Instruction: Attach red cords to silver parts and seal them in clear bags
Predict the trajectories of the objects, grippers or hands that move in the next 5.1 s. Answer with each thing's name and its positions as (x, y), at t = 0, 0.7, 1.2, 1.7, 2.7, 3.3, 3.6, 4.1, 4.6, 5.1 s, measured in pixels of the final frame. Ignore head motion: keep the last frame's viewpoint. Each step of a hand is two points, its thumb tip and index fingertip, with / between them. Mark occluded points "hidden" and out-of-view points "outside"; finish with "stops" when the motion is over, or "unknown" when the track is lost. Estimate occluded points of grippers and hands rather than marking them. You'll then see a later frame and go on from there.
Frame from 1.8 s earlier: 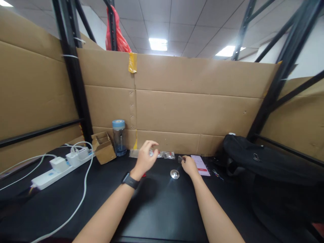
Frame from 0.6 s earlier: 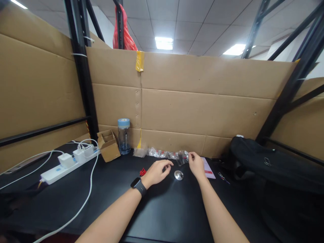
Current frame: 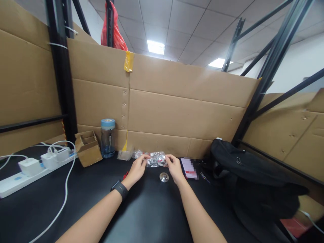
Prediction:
clear plastic bag: (157, 160) (157, 162) (159, 160) (171, 161) stops
round silver disc: hidden hidden hidden (157, 169) (156, 161) (154, 165) (155, 165) (164, 168) (164, 177) hidden
short red cord: hidden hidden hidden hidden (156, 163) (153, 167) (156, 167) (133, 171) hidden hidden
left hand: (147, 160)/(150, 159) (152, 165)/(151, 166) (151, 164)/(149, 168) (153, 169)/(151, 172) (147, 166)/(152, 164) (152, 165)/(154, 165) (152, 166)/(153, 166) (132, 170)/(131, 169) (129, 171)/(126, 174) (147, 173)/(152, 171)
right hand: (166, 157)/(164, 158) (166, 159)/(165, 160) (160, 168)/(161, 157) (152, 175)/(151, 169) (159, 165)/(159, 163) (157, 169)/(156, 161) (153, 171)/(153, 162) (163, 175)/(163, 167) (165, 185)/(162, 175) (159, 171)/(153, 168)

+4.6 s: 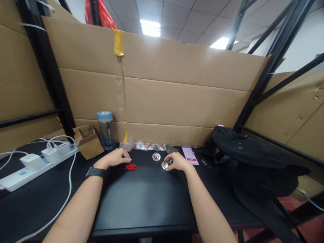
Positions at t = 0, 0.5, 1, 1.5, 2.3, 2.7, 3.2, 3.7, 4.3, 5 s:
clear plastic bag: (172, 149) (172, 149) (172, 149) (172, 149) (172, 149) (172, 149) (172, 149) (173, 148) (152, 144) (126, 139)
round silver disc: (156, 157) (156, 157) (159, 159) (156, 156) (165, 165) stops
short red cord: (155, 157) (156, 158) (156, 160) (155, 157) (135, 164) hidden hidden hidden hidden hidden
left hand: (131, 161)/(128, 164) (149, 162)/(154, 160) (152, 161)/(156, 163) (153, 158)/(154, 159) (133, 164)/(133, 165) (132, 164)/(134, 163) (135, 162)/(135, 160) (134, 161)/(135, 160) (137, 160)/(138, 157) (124, 141)/(123, 141)
right hand: (167, 172)/(164, 163) (161, 160)/(155, 157) (156, 163)/(154, 158) (153, 163)/(153, 154) (164, 171)/(164, 162) (162, 158)/(164, 153) (165, 155)/(169, 153) (169, 154)/(171, 153) (172, 154)/(167, 151) (161, 153)/(159, 150)

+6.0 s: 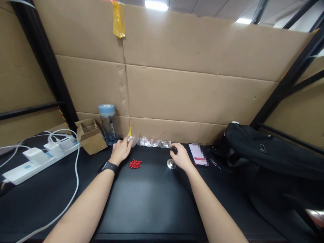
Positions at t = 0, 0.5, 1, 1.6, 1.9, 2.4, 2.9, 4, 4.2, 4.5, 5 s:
clear plastic bag: (166, 144) (161, 145) (162, 153) (163, 166) (165, 151) (157, 147) (154, 152) (130, 137) (130, 138) stops
round silver disc: hidden hidden hidden hidden hidden (165, 171) (165, 171) (165, 169) (164, 161) (160, 152) (158, 152)
short red cord: hidden hidden hidden hidden hidden (165, 172) (165, 172) (165, 170) (161, 164) (158, 152) (157, 152)
left hand: (132, 142)/(130, 138) (132, 139)/(132, 135) (159, 152)/(161, 151) (158, 155)/(159, 158) (160, 156)/(159, 147) (157, 151)/(152, 142) (153, 147)/(147, 146) (130, 140)/(130, 138) (134, 139)/(132, 135) (159, 155)/(158, 148) (158, 155)/(155, 147)
right hand: (172, 152)/(169, 148) (167, 147)/(165, 145) (161, 150)/(160, 153) (165, 153)/(164, 156) (171, 144)/(169, 145) (163, 152)/(167, 150) (161, 154)/(160, 149) (167, 178)/(159, 167) (162, 169)/(159, 158) (159, 158)/(166, 153) (159, 158)/(163, 151)

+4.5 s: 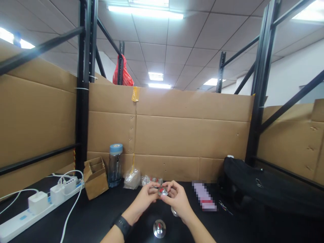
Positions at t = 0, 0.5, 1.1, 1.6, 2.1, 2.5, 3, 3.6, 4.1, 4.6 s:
round silver disc: (163, 192) (160, 191) (170, 188) (176, 208) (176, 209) hidden hidden hidden hidden hidden
round silver disc: (159, 229) (159, 229) (159, 229) (159, 229) (162, 226) (160, 228) (159, 201) (160, 197) (171, 196) (174, 208)
short red cord: (159, 226) (159, 226) (159, 226) (159, 226) (162, 221) (161, 222) (162, 197) (154, 200) (148, 202) hidden
left hand: (161, 196)/(160, 187) (161, 195)/(158, 186) (149, 196)/(153, 191) (152, 223)/(158, 216) (158, 222)/(161, 222) (157, 223)/(159, 221) (159, 205)/(159, 206) (160, 201)/(159, 203) (143, 201)/(145, 201) (140, 202)/(141, 202)
right hand: (162, 198)/(169, 193) (161, 199)/(166, 191) (170, 198)/(173, 190) (178, 220)/(173, 205) (171, 214)/(168, 201) (162, 233)/(160, 222) (160, 200)/(162, 199) (160, 201)/(162, 191) (169, 203)/(168, 192) (175, 219)/(172, 204)

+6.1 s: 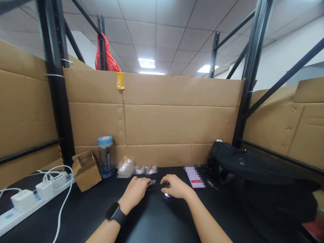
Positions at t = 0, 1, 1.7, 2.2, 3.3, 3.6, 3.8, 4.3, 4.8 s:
clear plastic bag: (151, 184) (151, 183) (126, 163) (130, 165) (128, 166) stops
round silver disc: hidden (153, 183) (150, 191) (149, 191) (149, 191) (150, 191) (151, 189) (153, 181) (158, 177)
short red cord: hidden hidden (151, 192) (147, 194) (148, 193) (148, 194) (149, 191) (153, 184) (159, 179)
left hand: (147, 185)/(152, 184) (149, 173)/(151, 171) (114, 160)/(116, 157) (124, 168)/(125, 160) (125, 168)/(126, 164) (128, 170)/(129, 164) (130, 171)/(130, 163) (151, 180)/(153, 178) (152, 187)/(154, 181)
right hand: (163, 191)/(161, 186) (149, 195)/(150, 186) (146, 197)/(147, 194) (145, 197)/(147, 194) (146, 197)/(147, 193) (146, 197)/(147, 193) (147, 195)/(149, 188) (150, 185)/(150, 182) (156, 181)/(158, 175)

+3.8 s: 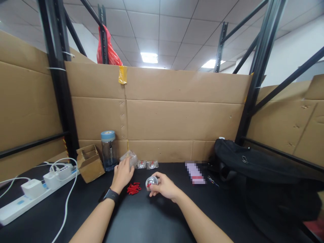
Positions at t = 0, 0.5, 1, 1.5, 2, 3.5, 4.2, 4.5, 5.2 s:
round silver disc: (152, 183) (154, 176) (159, 172) (155, 168) (157, 173) hidden (169, 185) hidden hidden
round silver disc: hidden (153, 180) (155, 180) (154, 188) (154, 188) (156, 176) (169, 169) (169, 183) (169, 185)
short red cord: (150, 185) (154, 178) (160, 173) (153, 170) (155, 174) hidden hidden hidden hidden
short red cord: hidden hidden hidden (154, 188) (154, 188) (155, 177) (143, 174) hidden hidden
left hand: (132, 165)/(132, 157) (152, 174)/(155, 172) (153, 181)/(155, 175) (155, 173)/(157, 172) (153, 173)/(153, 175) (155, 176)/(156, 177) (141, 172)/(139, 175) (136, 175)/(132, 180) (135, 172)/(137, 162)
right hand: (148, 188)/(150, 182) (151, 179)/(152, 176) (157, 175)/(159, 170) (157, 173)/(157, 167) (154, 177)/(155, 170) (157, 182)/(156, 173) (168, 176)/(164, 163) (171, 190)/(167, 180) (170, 192)/(167, 183)

